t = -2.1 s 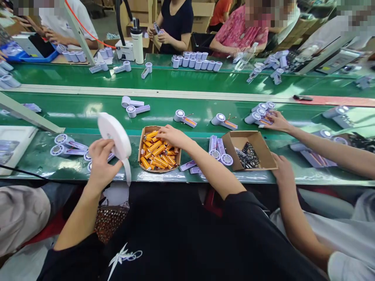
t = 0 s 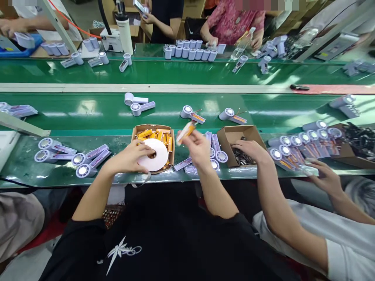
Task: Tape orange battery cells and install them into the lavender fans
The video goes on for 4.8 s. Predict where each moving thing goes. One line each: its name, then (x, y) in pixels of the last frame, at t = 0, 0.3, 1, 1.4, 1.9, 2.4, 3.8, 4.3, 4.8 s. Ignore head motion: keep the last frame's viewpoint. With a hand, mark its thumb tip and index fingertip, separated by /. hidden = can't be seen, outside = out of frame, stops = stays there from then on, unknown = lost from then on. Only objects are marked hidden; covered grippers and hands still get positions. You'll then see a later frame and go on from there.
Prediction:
white tape roll: (152, 155) (154, 156) (153, 154) (153, 154) (153, 154) (153, 154) (152, 151) (89, 145) (127, 156)
orange battery cell: (188, 131) (174, 151) (189, 148) (196, 118) (162, 102) (164, 110) (192, 115) stops
lavender handheld fan: (141, 108) (141, 108) (141, 108) (153, 107) (156, 113) (160, 114) (202, 107) stops
left hand: (151, 168)/(155, 156) (163, 147)/(166, 139) (178, 135)/(176, 139) (151, 115)/(152, 114) (157, 110)/(156, 112) (161, 109)/(161, 111) (145, 164)/(155, 154) (102, 166)/(93, 154) (128, 171)/(129, 160)
right hand: (184, 134)/(184, 127) (167, 160)/(163, 150) (173, 165)/(167, 150) (189, 155)/(185, 142) (163, 112)/(160, 105) (163, 118)/(160, 114) (175, 149)/(172, 150) (142, 176)/(144, 170) (161, 135)/(155, 131)

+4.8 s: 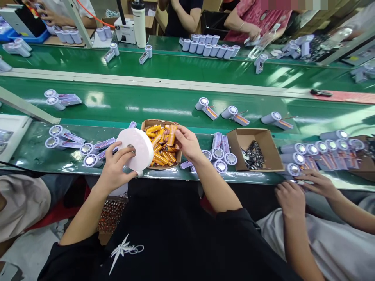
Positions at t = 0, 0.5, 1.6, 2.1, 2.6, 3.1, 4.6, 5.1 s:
white tape roll: (134, 150) (142, 150) (161, 155) (164, 154) (164, 154) (164, 154) hidden (131, 145)
orange battery cell: (172, 136) (176, 147) (215, 122) (229, 150) (183, 106) (159, 110) (188, 112) (188, 112)
lavender handheld fan: (131, 127) (131, 127) (131, 127) (128, 131) (149, 108) (151, 108) (182, 107) (182, 107)
left hand: (134, 165)/(137, 154) (137, 164)/(145, 155) (164, 176)/(168, 161) (127, 140)/(124, 136) (148, 114)/(148, 112) (153, 106)/(153, 106) unknown
right hand: (170, 131)/(164, 127) (171, 149)/(166, 138) (209, 122)/(211, 108) (229, 148)/(240, 136) (178, 108)/(180, 94) (158, 112)/(154, 107) (145, 150)/(141, 146) (157, 128)/(159, 123)

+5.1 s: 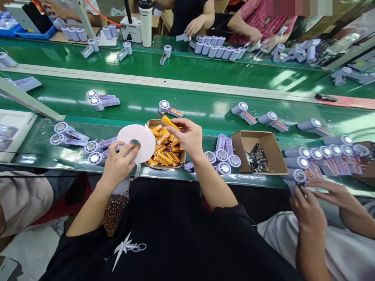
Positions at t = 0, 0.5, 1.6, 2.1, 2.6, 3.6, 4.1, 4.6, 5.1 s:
white tape roll: (136, 144) (147, 141) (163, 154) (163, 154) (163, 154) (150, 144) (129, 135) (133, 138) (144, 148)
orange battery cell: (170, 124) (179, 136) (215, 121) (165, 105) (165, 111) (174, 114) (184, 115) stops
lavender handheld fan: (103, 103) (103, 103) (149, 107) (156, 110) (160, 110) (168, 111) (179, 112) stops
left hand: (131, 157)/(141, 146) (142, 157)/(154, 144) (145, 110)/(147, 110) (158, 107)/(158, 108) (162, 106)/(162, 108) (144, 165)/(152, 147) (126, 154)/(133, 141) (131, 154)/(138, 141) (139, 161)/(149, 151)
right hand: (163, 128)/(165, 123) (168, 140)/(167, 138) (209, 132)/(212, 124) (164, 113)/(161, 108) (165, 118)/(163, 115) (170, 111)/(172, 111) (147, 164)/(148, 168) (160, 138)/(155, 135) (176, 134)/(186, 133)

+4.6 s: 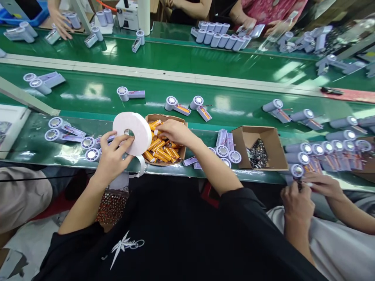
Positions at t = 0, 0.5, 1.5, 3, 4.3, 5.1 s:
white tape roll: (131, 133) (143, 144) (156, 141) (142, 132) (165, 152) (170, 148)
orange battery cell: hidden (180, 129) (181, 131) (176, 162) (196, 147) (229, 122)
lavender handheld fan: (130, 94) (130, 94) (130, 94) (130, 94) (130, 94) (169, 95)
left hand: (130, 149)/(136, 137) (138, 157)/(148, 146) (156, 157)/(161, 144) (147, 156)/(146, 145) (161, 166)/(171, 160) (170, 96)/(169, 97)
right hand: (160, 133)/(154, 131) (177, 130)/(187, 129) (177, 137)/(180, 127) (175, 166)/(167, 154) (195, 145)/(197, 141) (223, 125)/(238, 115)

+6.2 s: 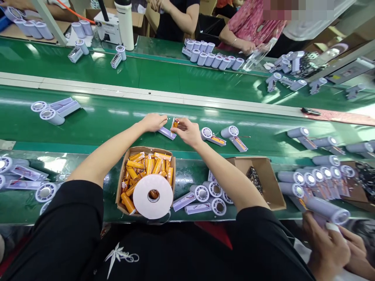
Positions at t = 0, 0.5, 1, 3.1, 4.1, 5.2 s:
white tape roll: (153, 196) (153, 196) (153, 196) hidden (123, 205) (150, 182)
orange battery cell: (176, 125) (174, 133) (171, 133) (224, 145) stops
orange battery cell: hidden hidden hidden hidden (152, 242) (217, 195)
lavender handheld fan: (162, 130) (166, 131) (167, 130) (241, 164) stops
lavender handheld fan: (57, 114) (57, 114) (57, 114) (57, 114) (57, 114) (105, 119)
right hand: (169, 130)/(173, 122) (171, 137)/(171, 131) (169, 136)/(168, 130) (143, 194)/(146, 189) (153, 222)/(155, 193) (210, 194)/(219, 179)

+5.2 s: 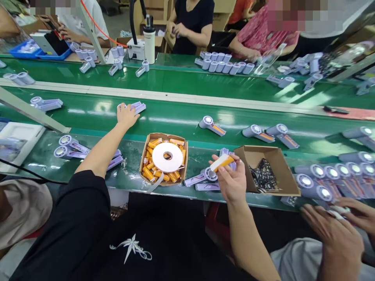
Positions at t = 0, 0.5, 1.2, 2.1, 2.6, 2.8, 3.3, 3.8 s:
white tape roll: (168, 157) (168, 157) (168, 157) (169, 157) (143, 152) (95, 140) (133, 152) (146, 163)
orange battery cell: (223, 163) (209, 119) (163, 121) (172, 124) (180, 127) stops
orange battery cell: hidden hidden hidden hidden hidden hidden (174, 138) (177, 155)
lavender handheld fan: (134, 112) (152, 120) (158, 120) (165, 122) (173, 125) stops
left hand: (139, 115)/(136, 110) (153, 126)/(153, 126) (159, 117)/(158, 118) (158, 171)/(167, 158) (133, 161)/(141, 155) (120, 159)/(110, 145) (132, 167)/(137, 156) (137, 173)/(151, 164)
right hand: (218, 167)/(227, 158) (203, 127)/(211, 115) (162, 126)/(158, 120) unknown

